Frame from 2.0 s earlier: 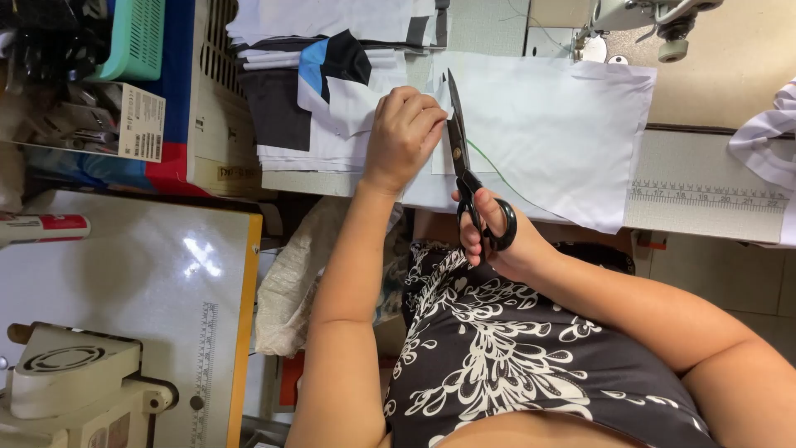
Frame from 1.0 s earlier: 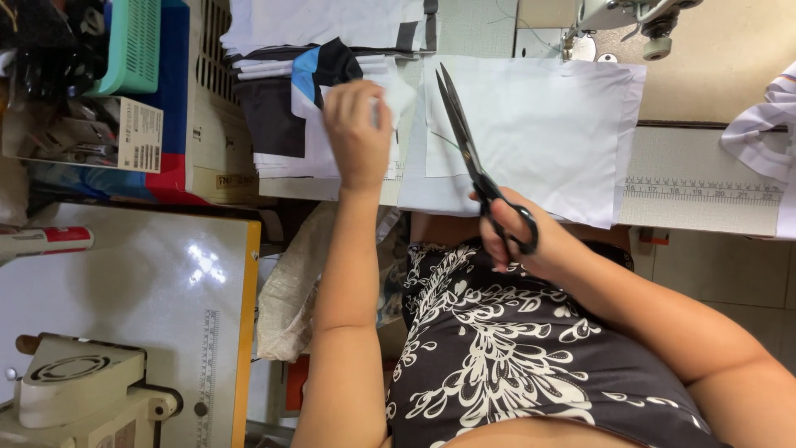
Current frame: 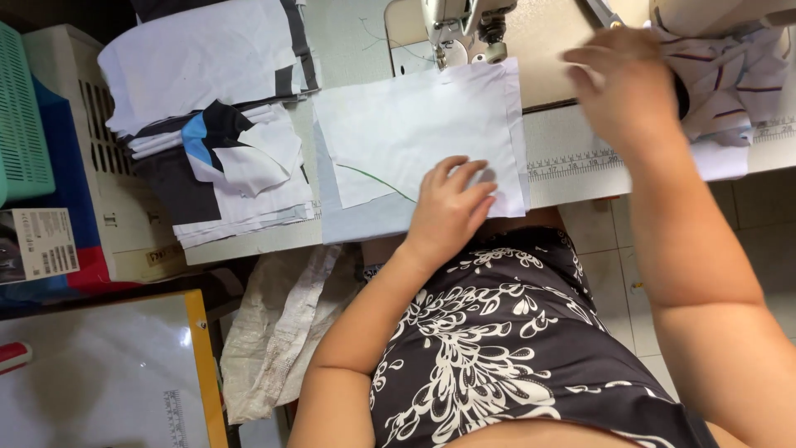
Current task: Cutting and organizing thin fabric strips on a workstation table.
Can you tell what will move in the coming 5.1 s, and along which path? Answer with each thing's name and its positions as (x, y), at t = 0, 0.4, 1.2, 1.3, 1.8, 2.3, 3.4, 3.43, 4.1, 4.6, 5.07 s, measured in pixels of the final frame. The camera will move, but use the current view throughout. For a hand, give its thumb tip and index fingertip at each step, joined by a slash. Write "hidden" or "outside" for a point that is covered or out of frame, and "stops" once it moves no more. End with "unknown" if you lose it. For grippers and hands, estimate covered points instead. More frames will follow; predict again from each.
black tailor's scissors: (616, 25) (626, 62) stops
small white arch-cut fabric piece: (252, 167) (252, 167) (252, 167) (252, 167) (252, 167) (252, 167) (252, 167) (252, 167) (252, 167) (252, 167) (264, 151)
left hand: (493, 197)/(491, 187) (506, 189)/(514, 186) (522, 185)/(523, 185) (522, 184)/(524, 186) (331, 138)/(332, 123) (338, 119)/(341, 118) (341, 119)/(337, 109) (340, 119)/(337, 110) (332, 123)/(334, 124) (333, 115)/(334, 116) (261, 136)/(257, 125)
right hand: (573, 66)/(566, 59) (493, 73)/(500, 72) (507, 57)/(511, 59) (506, 58)/(511, 59) (526, 173)/(533, 167) (521, 207)/(532, 203) stops

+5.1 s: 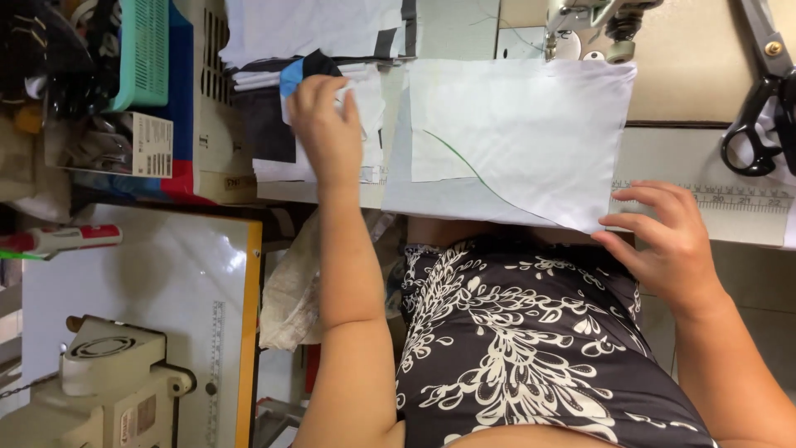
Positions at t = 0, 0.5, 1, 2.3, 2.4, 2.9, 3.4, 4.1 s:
small white arch-cut fabric piece: (348, 109) (350, 125) (398, 160) (536, 87) (538, 86) (535, 82) (528, 80) (525, 82)
left hand: (351, 94)/(350, 82) (358, 103)/(355, 100) (363, 149)/(362, 139) (468, 82)/(471, 65) (469, 83)/(473, 71) (462, 83)/(466, 77) (456, 83)/(459, 78) (435, 89)/(453, 75)
right hand: (597, 229)/(608, 223) (571, 223)/(566, 225) (455, 166)/(443, 145) (635, 103)/(610, 109) (624, 92)/(605, 100) (623, 80)/(596, 86) (617, 81)/(593, 86) (629, 78)/(601, 85)

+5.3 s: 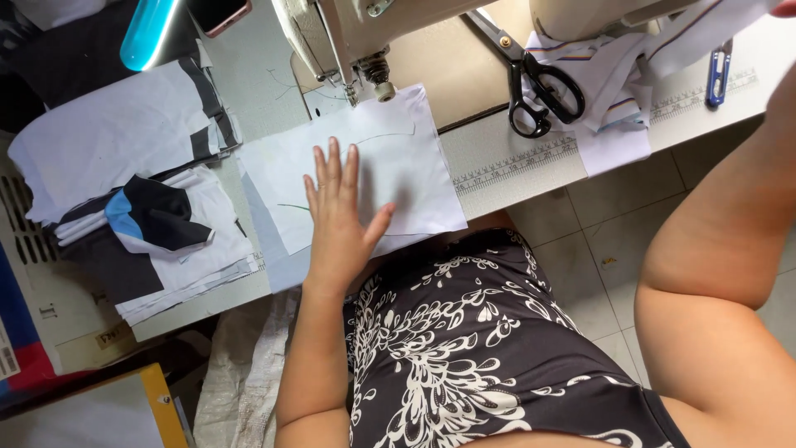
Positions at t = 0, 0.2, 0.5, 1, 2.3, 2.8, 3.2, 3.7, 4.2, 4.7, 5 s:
white fabric strip with rainbow stripe: hidden hidden (584, 116) (508, 210) (481, 158) (487, 78) (488, 158) (333, 220) (354, 240) (352, 236) (353, 233)
left hand: (396, 205)/(354, 146) (439, 215)/(416, 149) (533, 219)/(513, 139) (491, 198)/(504, 186) (471, 127)/(422, 156) (317, 157)/(303, 172) (324, 138)/(311, 163) (181, 226)/(191, 246) (255, 265)/(256, 267) stops

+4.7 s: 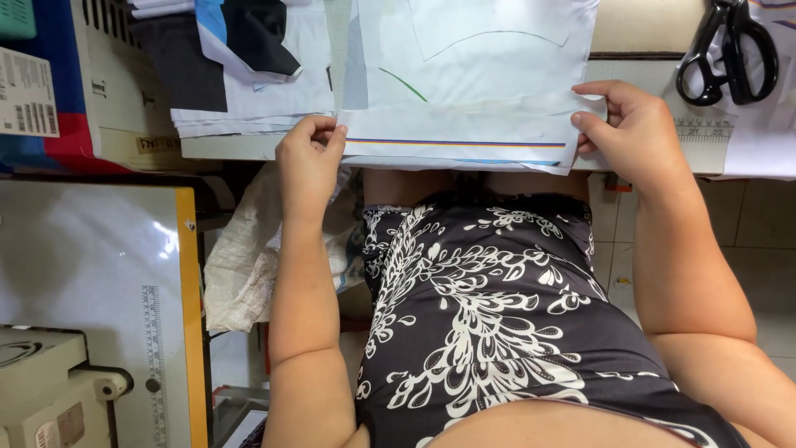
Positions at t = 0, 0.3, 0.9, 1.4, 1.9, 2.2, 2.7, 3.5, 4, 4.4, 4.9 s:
black tailor's scissors: (728, 44) (728, 44) (728, 44) (728, 44) (728, 44) (728, 44) (728, 44) (728, 44) (728, 44) (728, 44) (735, 22)
white fabric strip with rainbow stripe: (458, 137) (460, 135) (464, 130) (472, 125) (468, 129) (461, 136) (478, 122) (491, 74) (491, 72) (501, 89) (513, 95)
left hand: (341, 130)/(339, 132) (341, 130)/(340, 130) (344, 130)/(341, 126) (345, 131)/(342, 132) (332, 127)/(335, 125) (329, 126)/(331, 127) (339, 119)/(340, 121) (348, 62)/(350, 65) (350, 59)/(349, 53) (360, 77)/(357, 58) (392, 74)/(392, 65)
right hand: (580, 118)/(573, 94) (591, 109)/(596, 103) (581, 117)/(592, 117) (591, 106)/(599, 95) (598, 120)/(604, 112) (585, 133)/(584, 116) (609, 107)/(615, 86) (627, 67)/(634, 43) (623, 65)/(628, 42) (631, 81)/(636, 56) (710, 58)/(724, 67)

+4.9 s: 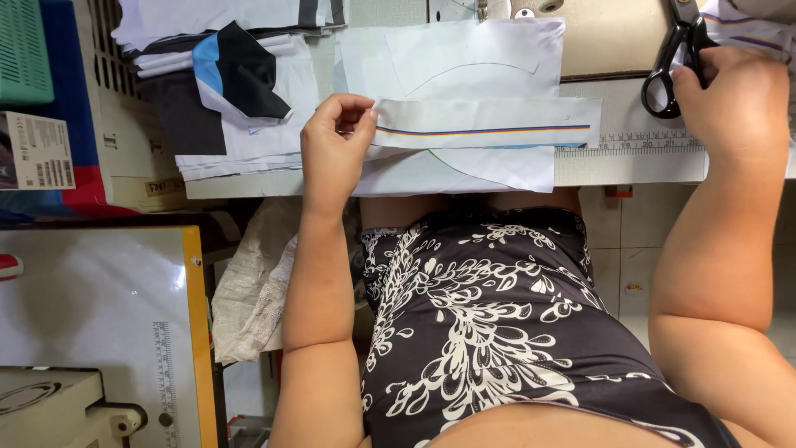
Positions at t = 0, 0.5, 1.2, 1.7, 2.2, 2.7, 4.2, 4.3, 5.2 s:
black tailor's scissors: (688, 44) (709, 83) (596, 250) (623, 243) (622, 236) (612, 220) (702, 68) (700, 53) (683, 100)
white fabric strip with rainbow stripe: (485, 124) (493, 126) (543, 127) (543, 126) (544, 128) (550, 128) (532, 123) (533, 124) (603, 107)
white fabric strip with rainbow stripe: hidden hidden hidden hidden hidden hidden (493, 111) (494, 111) (504, 123)
left hand: (371, 113)/(370, 105) (386, 119)/(405, 99) (496, 101)/(492, 97) (519, 100)/(519, 94) (535, 122)/(536, 110) (548, 146)/(492, 118) (493, 95)/(501, 87) (494, 92)/(501, 83) (475, 88)/(479, 79)
right hand: (678, 72)/(693, 79) (713, 127)/(707, 117) (649, 318)/(587, 275) (666, 309)/(595, 277) (669, 303)/(610, 278) (665, 285)/(605, 263) (679, 125)/(723, 98) (681, 111)/(720, 77) unknown

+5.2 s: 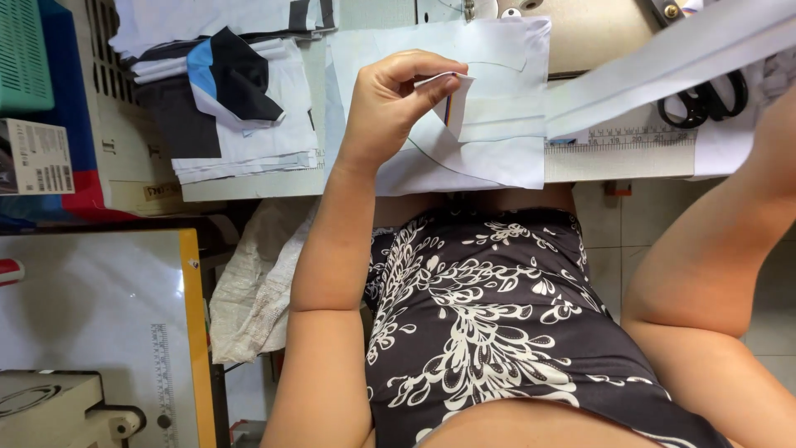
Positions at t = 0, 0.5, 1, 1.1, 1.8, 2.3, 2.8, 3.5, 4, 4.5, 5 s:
white fabric strip with rainbow stripe: (589, 102) (632, 90) (632, 90) (632, 90) (632, 90) (632, 90) (632, 90) (687, 71) (645, 98) (586, 131) (523, 130)
white fabric strip with rainbow stripe: (485, 116) (442, 95) (419, 156) (418, 166) (419, 170) (420, 170) (434, 164) (425, 165) stops
left hand: (458, 83)/(463, 75) (391, 57)/(384, 41) (326, 148)/(320, 136) (326, 157)/(322, 146) (331, 162)/(323, 148) (331, 160)/(322, 147) (331, 158)/(322, 144) (439, 131)/(436, 115) (632, 118)/(671, 89) (551, 109)/(546, 96) (535, 117)/(529, 116)

